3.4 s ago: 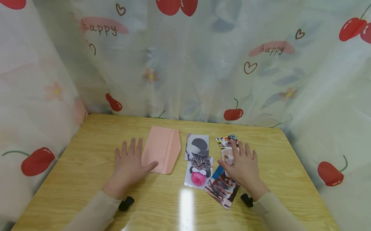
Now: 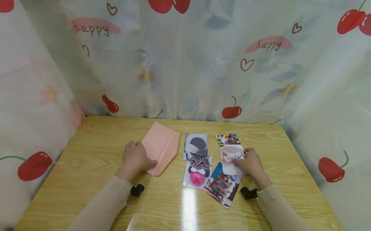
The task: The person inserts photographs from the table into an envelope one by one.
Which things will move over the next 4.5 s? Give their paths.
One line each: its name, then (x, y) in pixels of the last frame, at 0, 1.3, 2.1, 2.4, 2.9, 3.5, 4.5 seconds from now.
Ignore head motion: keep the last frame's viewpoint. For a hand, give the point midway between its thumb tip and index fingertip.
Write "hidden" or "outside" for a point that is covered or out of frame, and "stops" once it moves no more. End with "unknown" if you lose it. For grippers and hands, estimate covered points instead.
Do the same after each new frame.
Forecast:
pink envelope: (159, 148) (165, 143) (169, 143) stops
pale photo of white kittens: (234, 160) (217, 138) (203, 136) (199, 137) (192, 140) (188, 143) (183, 142)
left hand: (149, 153) (154, 151) (159, 151) (161, 150) stops
right hand: (238, 153) (226, 136) (214, 134) (210, 135) (203, 138) (198, 140) (191, 137)

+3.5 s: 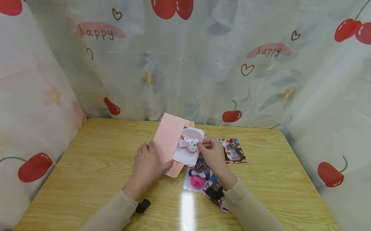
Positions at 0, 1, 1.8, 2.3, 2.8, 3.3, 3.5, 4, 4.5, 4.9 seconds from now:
pale photo of white kittens: (188, 146) (184, 145) (182, 149) (178, 147) stops
right hand: (199, 142) (192, 140) (183, 142) (185, 140) (208, 137) (233, 140) (235, 141) (235, 144) stops

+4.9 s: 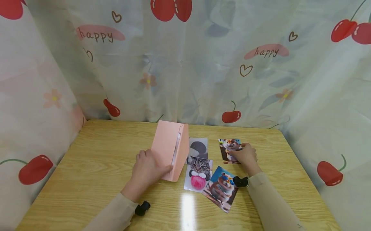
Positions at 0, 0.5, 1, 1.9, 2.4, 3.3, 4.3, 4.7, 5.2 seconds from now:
pale photo of white kittens: (176, 148) (176, 148) (177, 149) (179, 152) (177, 161) hidden hidden hidden hidden
photo of hamster in white apron: (231, 151) (232, 152) (225, 139) (199, 134) (193, 138) (183, 145) (183, 146) (183, 147) (180, 147)
right hand: (234, 147) (238, 147) (233, 135) (208, 133) (202, 137) (188, 142) (185, 145) stops

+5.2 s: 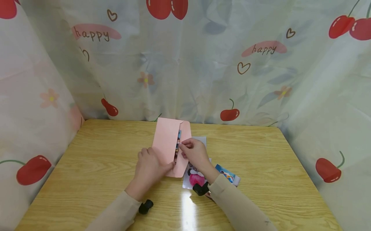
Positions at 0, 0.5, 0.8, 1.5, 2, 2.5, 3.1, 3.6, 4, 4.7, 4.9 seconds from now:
photo of hamster in white apron: (177, 146) (172, 144) (173, 145) (174, 145) (173, 145) (174, 145) (174, 146) (176, 148) (178, 150) (179, 154) (179, 154)
blue photo of hamster in sunglasses: (225, 177) (225, 177) (225, 177) (218, 188) (218, 187) (218, 186) (223, 174) (219, 151) (206, 142) (199, 138) (198, 138)
right hand: (181, 144) (200, 144) (212, 154) (226, 170) (226, 173) (227, 173) (230, 158) (229, 139) (221, 131) (216, 130) (214, 130)

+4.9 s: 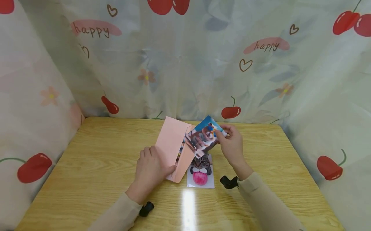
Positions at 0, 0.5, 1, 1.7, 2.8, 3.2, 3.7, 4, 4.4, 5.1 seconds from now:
blue photo of hamster in sunglasses: (205, 137) (196, 142) (189, 148) (186, 148) (186, 149) (184, 149) (178, 148) stops
right hand: (216, 128) (208, 132) (198, 135) (196, 137) (189, 136) (189, 135) (198, 133) (203, 139) (206, 146) (205, 153)

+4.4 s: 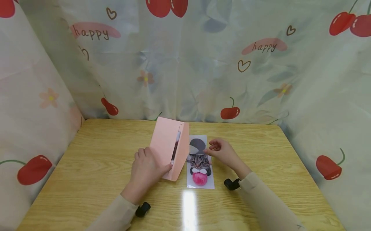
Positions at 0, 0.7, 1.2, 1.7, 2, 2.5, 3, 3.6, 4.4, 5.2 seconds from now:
photo of tabby cat with pink ball: (201, 171) (200, 171) (199, 170) (199, 169) (201, 167) (206, 155) (214, 135) (208, 132) (199, 137) (188, 147)
right hand: (206, 147) (204, 154) (204, 156) (205, 157) (209, 152) (215, 142) (228, 129) (223, 126) (212, 130) (198, 135)

